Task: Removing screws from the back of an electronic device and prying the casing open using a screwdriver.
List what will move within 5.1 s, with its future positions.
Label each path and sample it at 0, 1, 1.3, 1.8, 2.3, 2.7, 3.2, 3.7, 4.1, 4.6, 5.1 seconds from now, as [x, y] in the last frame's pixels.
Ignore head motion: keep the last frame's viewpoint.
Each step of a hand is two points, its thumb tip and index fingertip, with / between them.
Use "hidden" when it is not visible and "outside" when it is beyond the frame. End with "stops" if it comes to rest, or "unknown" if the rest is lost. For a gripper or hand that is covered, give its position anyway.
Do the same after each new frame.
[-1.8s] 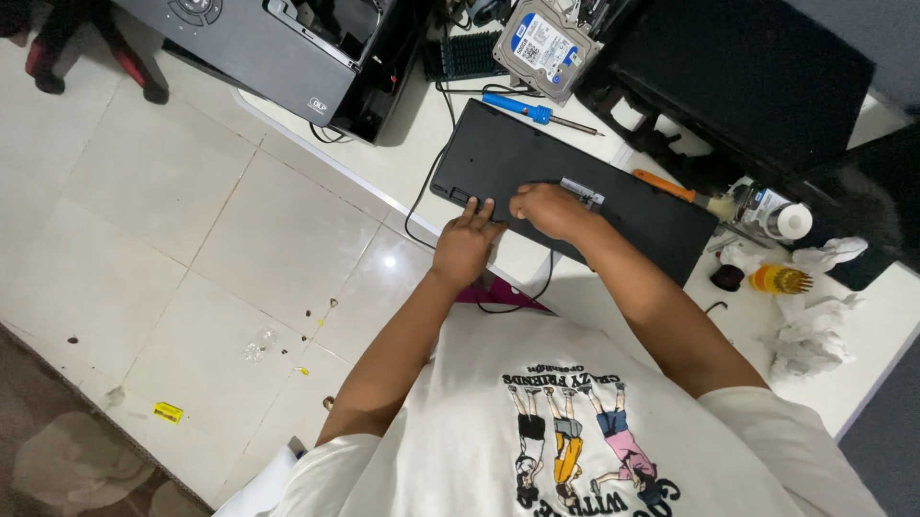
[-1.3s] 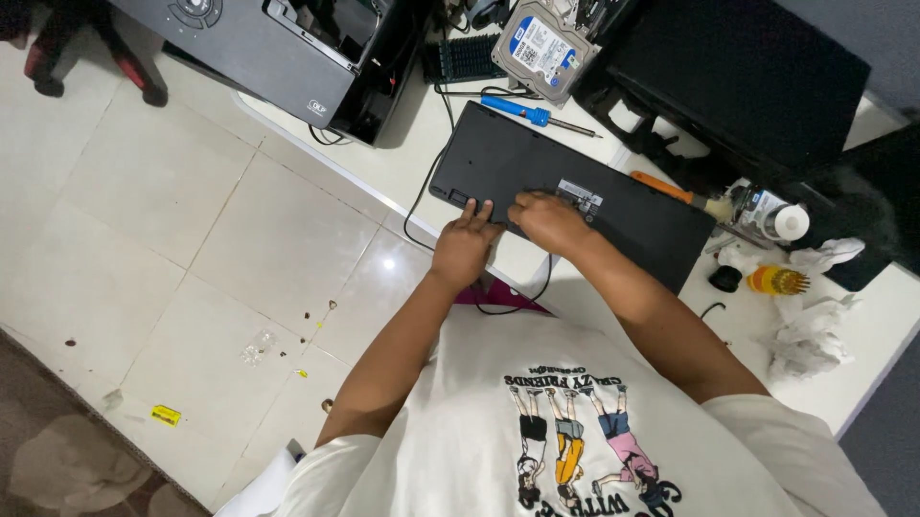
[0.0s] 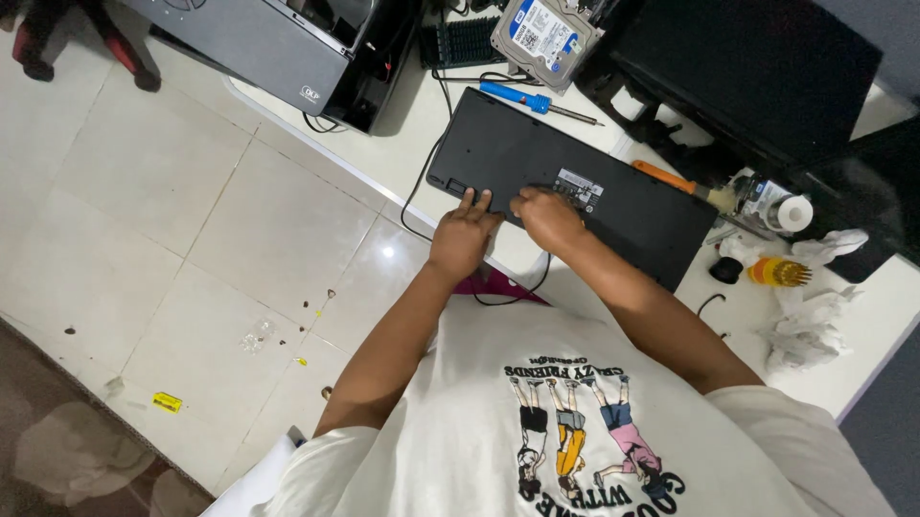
small metal screwdriver bit: hidden hidden hidden hidden hidden hidden hidden [510, 213] [609, 197] [677, 240] hidden
left hand: [487, 237]/[501, 216] [486, 236]/[500, 216] [486, 236]/[501, 217] [488, 236]/[501, 218] [488, 237]/[501, 218] [488, 236]/[500, 217] [490, 235]/[498, 215] [508, 221]/[505, 215] [506, 214]/[506, 213] [501, 220]/[509, 208] [504, 235]/[512, 221]
right hand: [516, 214]/[518, 213] [517, 213]/[513, 208] [515, 212]/[517, 214] [513, 212]/[517, 217] [512, 210]/[518, 215] [514, 212]/[513, 216] [514, 210]/[515, 212] [519, 211]/[517, 212] [613, 199]/[613, 194] [677, 244]/[680, 237] [546, 224]/[539, 219]

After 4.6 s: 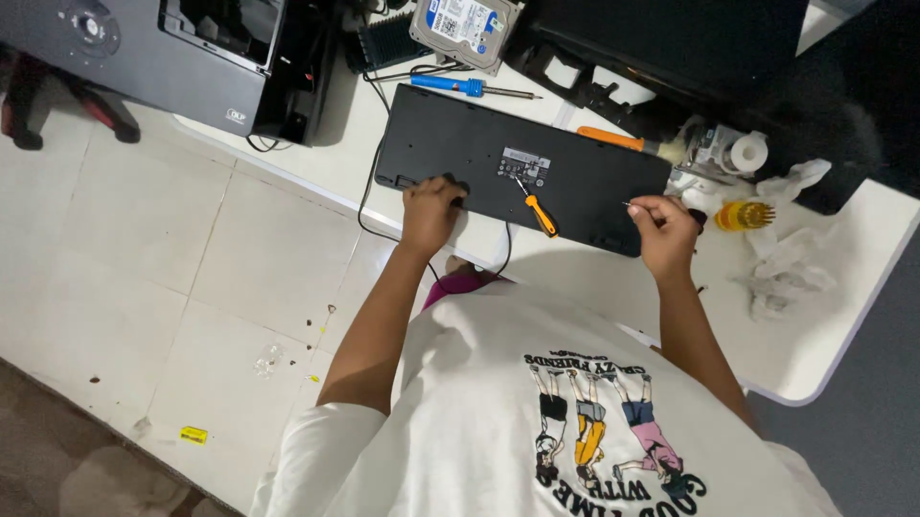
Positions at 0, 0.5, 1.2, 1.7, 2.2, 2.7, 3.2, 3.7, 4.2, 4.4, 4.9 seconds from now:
small metal screwdriver bit: [628, 204] hidden hidden hidden hidden hidden [463, 205] [508, 192] [555, 179] [573, 185] [667, 197]
left hand: [456, 213]/[461, 200] [462, 227]/[468, 212] [457, 214]/[461, 217] [452, 211]/[457, 214] [447, 207]/[456, 207] [457, 212]/[462, 197] [459, 211]/[459, 204] [461, 206]/[463, 204] [456, 207]/[457, 202] [470, 195]/[473, 199] [497, 171]/[498, 167]
right hand: [630, 208]/[630, 201] [495, 209]/[487, 206] [478, 207]/[472, 206] [476, 211]/[478, 216] [477, 202]/[474, 207] [474, 198]/[470, 204] [471, 198]/[465, 203] [476, 195]/[470, 198] [561, 181]/[557, 177] [581, 187]/[578, 182] [737, 198]/[744, 183]

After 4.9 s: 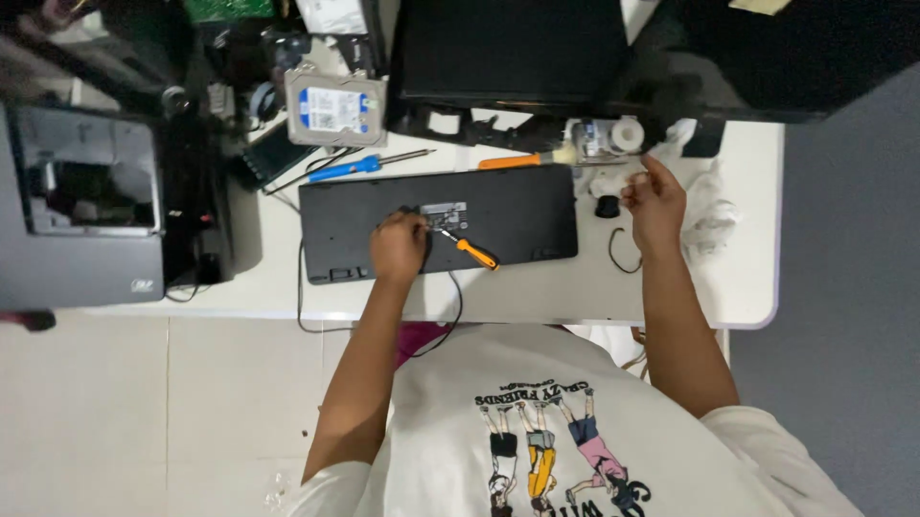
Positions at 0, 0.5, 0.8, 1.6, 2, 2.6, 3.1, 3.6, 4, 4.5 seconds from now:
orange and black screwdriver: [469, 248] [469, 248] [469, 248] [469, 248] [469, 248] [469, 248] [469, 248] [470, 244] [381, 256] [337, 290]
small metal screwdriver bit: [582, 195] [668, 175] [661, 175] hidden hidden hidden hidden hidden hidden hidden
left hand: [424, 229]/[423, 225] [408, 235]/[405, 224] [397, 249]/[381, 220] [397, 253]/[382, 225] [396, 253]/[382, 227] [396, 255]/[382, 227] [400, 262]/[381, 230] [396, 288]/[376, 260] [388, 261]/[381, 239] [344, 293]/[335, 273]
right hand: [638, 177]/[638, 161] [670, 173]/[676, 166] [659, 173]/[666, 166] [651, 173]/[653, 168] [652, 173]/[654, 166] [664, 186]/[657, 163] [581, 196]/[579, 178] [461, 252]/[458, 237] [436, 240]/[434, 212] [385, 251]/[383, 205]

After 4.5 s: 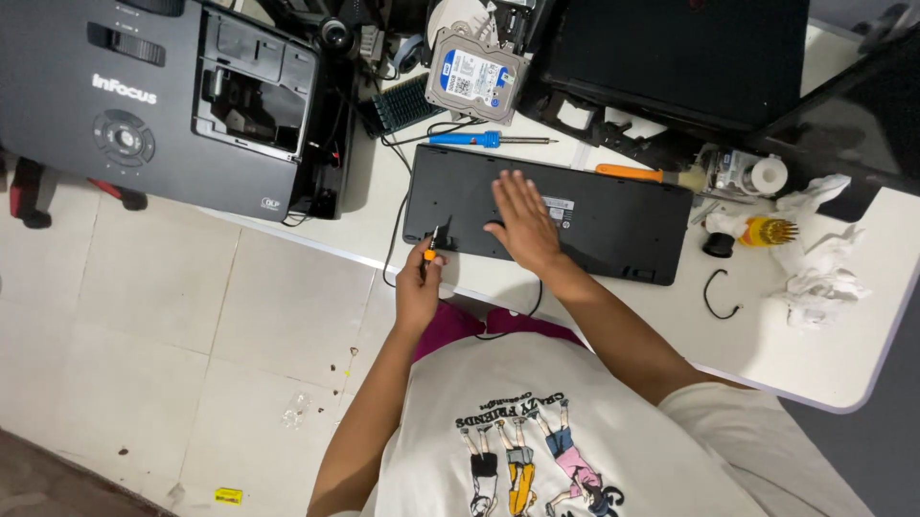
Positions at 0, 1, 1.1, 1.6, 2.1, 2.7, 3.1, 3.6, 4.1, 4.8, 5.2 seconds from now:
orange and black screwdriver: [430, 254] [490, 240] [502, 239] [527, 242] [483, 218] [486, 220] [485, 220] [490, 221] [492, 220] [488, 214] [487, 214]
left hand: [436, 259]/[432, 238] [496, 245]/[495, 223] [507, 244]/[507, 222] [533, 248]/[531, 226] [490, 225]/[486, 207] [492, 227]/[486, 207] [490, 226]/[485, 206] [495, 228]/[491, 208] [498, 227]/[492, 206] [495, 220]/[489, 202] [493, 217]/[486, 202]
right hand: [482, 228]/[494, 183] [571, 230]/[562, 224] [584, 232]/[575, 225] [596, 229]/[584, 221] [615, 242]/[597, 233] [604, 223]/[599, 223] [628, 216]/[632, 204] [642, 202]/[631, 212] [585, 251]/[582, 251] [696, 272]/[687, 267] [701, 268]/[695, 262]

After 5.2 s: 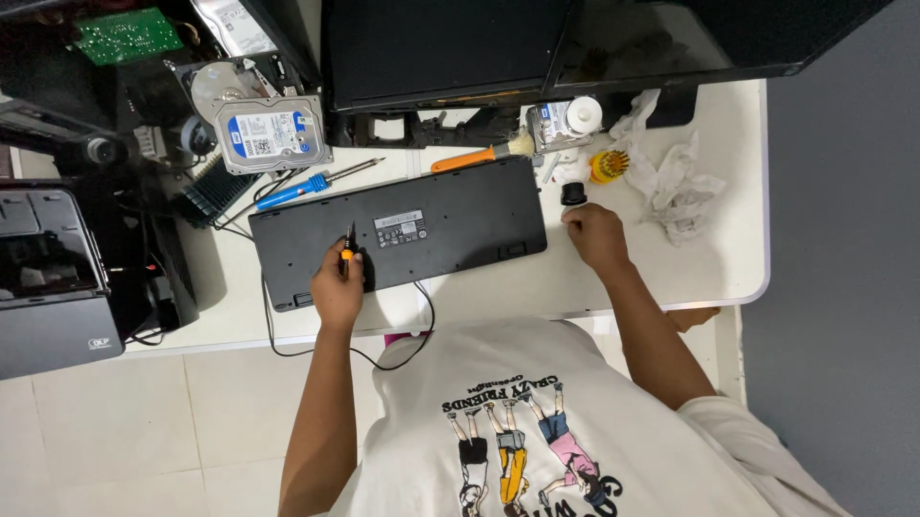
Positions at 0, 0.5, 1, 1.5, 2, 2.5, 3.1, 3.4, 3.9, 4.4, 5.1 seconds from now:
orange and black screwdriver: [346, 256] [348, 256] [346, 256] [346, 254] [346, 254] [458, 213] [479, 193] [478, 190] [472, 192] [500, 200] [526, 201]
left hand: [355, 256]/[344, 243] [356, 257]/[346, 245] [353, 256]/[345, 243] [354, 256]/[344, 244] [353, 257]/[344, 244] [446, 217]/[439, 197] [339, 295]/[354, 252] [337, 268]/[354, 232] [376, 303]/[391, 265] [294, 287]/[252, 262] [293, 311]/[272, 294]
right hand: [572, 224]/[564, 220] [569, 200]/[581, 197] [589, 211]/[585, 203] [579, 201]/[566, 200] [584, 200]/[571, 194] [456, 247]/[455, 204] [468, 213]/[471, 210] [467, 213]/[469, 209] [465, 213]/[467, 209] [485, 211]/[495, 211] [515, 211]/[528, 217]

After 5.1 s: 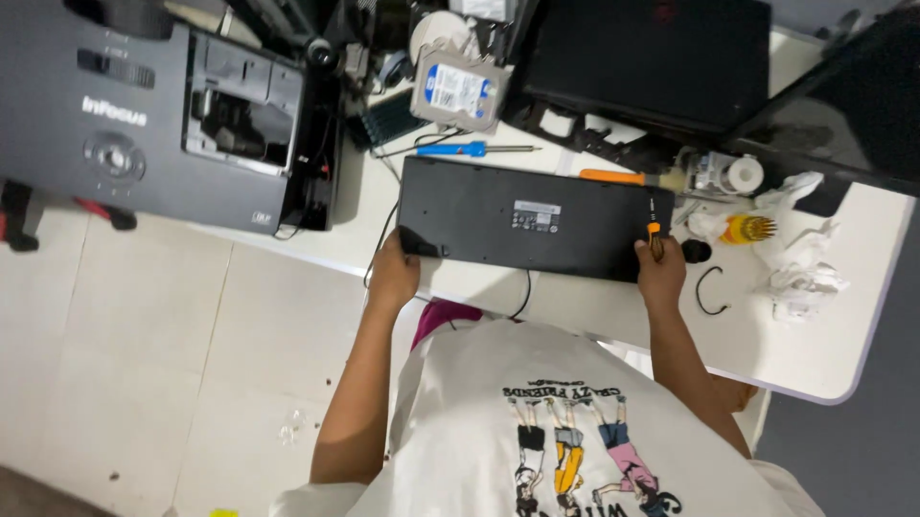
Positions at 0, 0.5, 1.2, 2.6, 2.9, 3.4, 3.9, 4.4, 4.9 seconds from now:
black wired keyboard: [535, 220] [529, 223] [536, 205] [504, 208] [506, 206] [518, 195] [517, 187] [519, 183] [526, 184]
orange and black screwdriver: [654, 233] [687, 224] [680, 208] [520, 215] [515, 218] [521, 202] [514, 194] [517, 188] [600, 177]
left hand: [413, 254]/[396, 232] [391, 250]/[383, 226] [401, 199]/[374, 176] [474, 189]/[373, 160] [475, 187]/[369, 159] [480, 172]/[375, 141] [478, 172]/[375, 138] [477, 174]/[381, 131] [478, 166]/[395, 120]
right hand: [640, 238]/[648, 248] [671, 235]/[676, 241] [667, 223]/[681, 239] [520, 223]/[512, 212] [518, 224]/[516, 219] [524, 210]/[525, 199] [520, 204]/[523, 197] [521, 201]/[523, 190] [594, 187]/[594, 167]

